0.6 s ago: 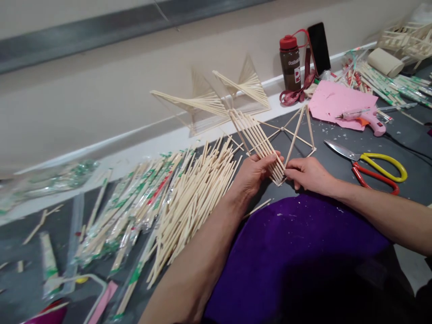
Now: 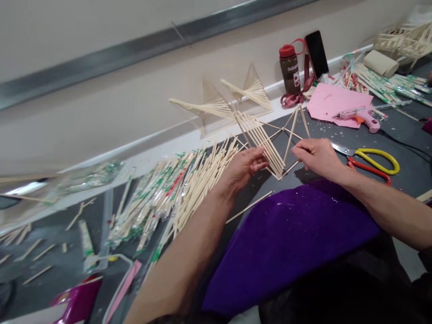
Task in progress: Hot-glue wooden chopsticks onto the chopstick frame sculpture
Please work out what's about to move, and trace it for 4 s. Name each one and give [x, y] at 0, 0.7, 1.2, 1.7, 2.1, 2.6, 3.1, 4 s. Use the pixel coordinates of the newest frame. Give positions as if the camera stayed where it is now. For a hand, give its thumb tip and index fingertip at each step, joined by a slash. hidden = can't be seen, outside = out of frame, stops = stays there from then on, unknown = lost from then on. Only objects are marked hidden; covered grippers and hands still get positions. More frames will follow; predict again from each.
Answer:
wooden chopstick: [248, 207] [248, 207] [248, 207] [248, 207] [248, 207] [252, 201] [239, 211] [217, 241]
left hand: [266, 148]/[267, 151] [297, 221]/[295, 230] [297, 216]/[294, 225] [305, 224]/[297, 229] [275, 213]/[277, 210] [246, 204]/[250, 201] [243, 208]/[247, 206] [235, 191]/[236, 187]
right hand: [294, 150]/[297, 161] [283, 206]/[288, 208] [289, 207]/[288, 211] [283, 208]/[285, 209] [281, 206]/[286, 204] stops

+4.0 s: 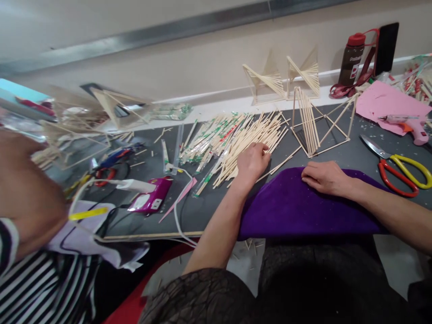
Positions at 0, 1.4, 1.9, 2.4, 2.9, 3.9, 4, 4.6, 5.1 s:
wooden chopstick: hidden [301, 135] [299, 138] [294, 136] [291, 133] [302, 135] [302, 137] [301, 141] [295, 140]
left hand: [270, 154]/[270, 152] [313, 142]/[305, 143] [312, 145]/[305, 147] [308, 140]/[301, 147] [304, 139]/[299, 142] [316, 140]/[307, 142] [314, 141]/[305, 143] [314, 147]/[304, 147] [302, 139]/[297, 142]
right hand: [305, 178]/[305, 179] [309, 161]/[318, 170] [312, 161]/[320, 170] [317, 160]/[327, 171] [328, 143]/[322, 143] [313, 158]/[311, 160] [313, 158]/[309, 159] [315, 165]/[309, 164] [336, 143]/[324, 138]

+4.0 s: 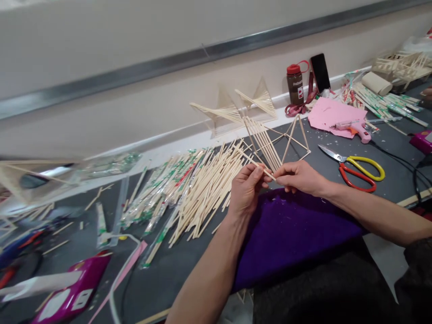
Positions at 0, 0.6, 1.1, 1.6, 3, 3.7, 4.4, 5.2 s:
wooden chopstick: [257, 165] [257, 169] [250, 170] [252, 166] [258, 143] [269, 136] stops
left hand: [268, 167]/[263, 169] [269, 173]/[263, 173] [256, 168]/[254, 170] [266, 173]/[265, 173] [269, 142]/[267, 146] [268, 140]/[269, 142] [268, 140]/[270, 140] [271, 140]/[273, 139]
right hand: [275, 182]/[272, 184] [280, 188]/[273, 189] [292, 162]/[281, 159] [275, 187]/[270, 189] [286, 151]/[284, 155] [283, 150]/[282, 155] [283, 151]/[285, 155] [281, 153]/[281, 157]

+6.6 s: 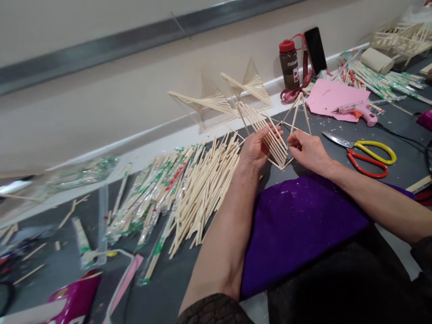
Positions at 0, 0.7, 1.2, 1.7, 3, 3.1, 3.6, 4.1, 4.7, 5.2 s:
left hand: [269, 128]/[273, 122] [269, 128]/[272, 124] [269, 129]/[272, 126] [269, 129]/[271, 127] [267, 128]/[269, 126] [267, 129]/[270, 127] [271, 128]/[273, 127] [272, 129]/[273, 127] [265, 126]/[270, 128] [249, 133]/[245, 134]
right hand: [292, 148]/[288, 145] [286, 148]/[289, 149] [285, 148]/[286, 151] [285, 147]/[284, 149] [285, 146]/[285, 146] [288, 144]/[291, 148] [271, 100]/[270, 104] [267, 120]/[269, 117] unknown

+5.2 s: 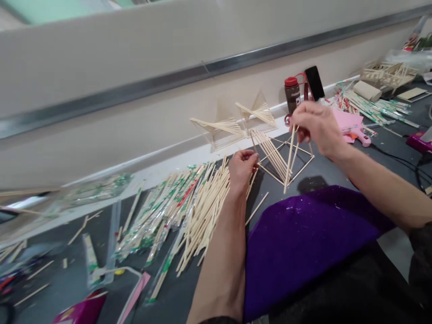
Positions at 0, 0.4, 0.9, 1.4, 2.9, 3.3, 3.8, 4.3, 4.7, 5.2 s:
chopstick frame sculpture: [279, 155] [279, 154] [282, 154] [285, 152] [282, 162] [285, 151] stops
wooden chopstick: [290, 158] [294, 193] [312, 157] [311, 179] [281, 196] [257, 178] [262, 179] [265, 179] stops
left hand: [258, 153]/[254, 154] [262, 150]/[260, 148] [265, 146]/[267, 146] unknown
right hand: [292, 120]/[293, 127] [294, 163]/[297, 169] [323, 129]/[323, 134] [306, 153]/[309, 154] [287, 171]/[288, 172] [290, 176]/[289, 175] [285, 177]/[282, 173] [283, 176]/[282, 177] [287, 178]/[286, 182] [283, 179]/[281, 178]

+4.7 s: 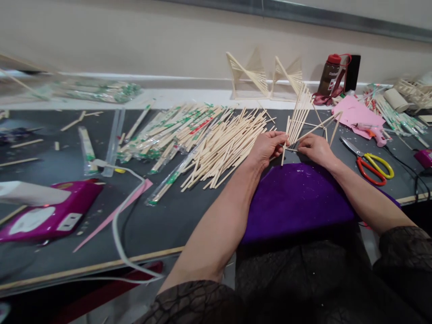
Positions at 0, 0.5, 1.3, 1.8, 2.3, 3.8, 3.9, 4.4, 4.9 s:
wooden chopstick: [286, 140] [285, 141] [284, 140] [284, 138] [289, 132] [274, 127] [274, 126] [282, 129] [286, 132]
pink hot glue gun: [371, 131] [371, 131] [371, 131] [371, 131] [371, 131] [371, 131] [371, 131] [366, 133] [389, 111]
left hand: [288, 137]/[286, 138] [286, 137]/[286, 138] [289, 137]/[287, 136] [288, 133]/[286, 134] [292, 132]/[289, 137] [282, 119]/[278, 124] [281, 119]/[277, 124] [287, 129]/[286, 132] [290, 133]/[290, 135]
right hand: [300, 149]/[297, 152] [295, 149]/[293, 148] [302, 173]/[303, 174] [324, 143]/[331, 153] [294, 158]/[299, 163] [303, 147]/[302, 156] [320, 148]/[316, 156] [372, 140]/[374, 141] [392, 116]/[393, 115]

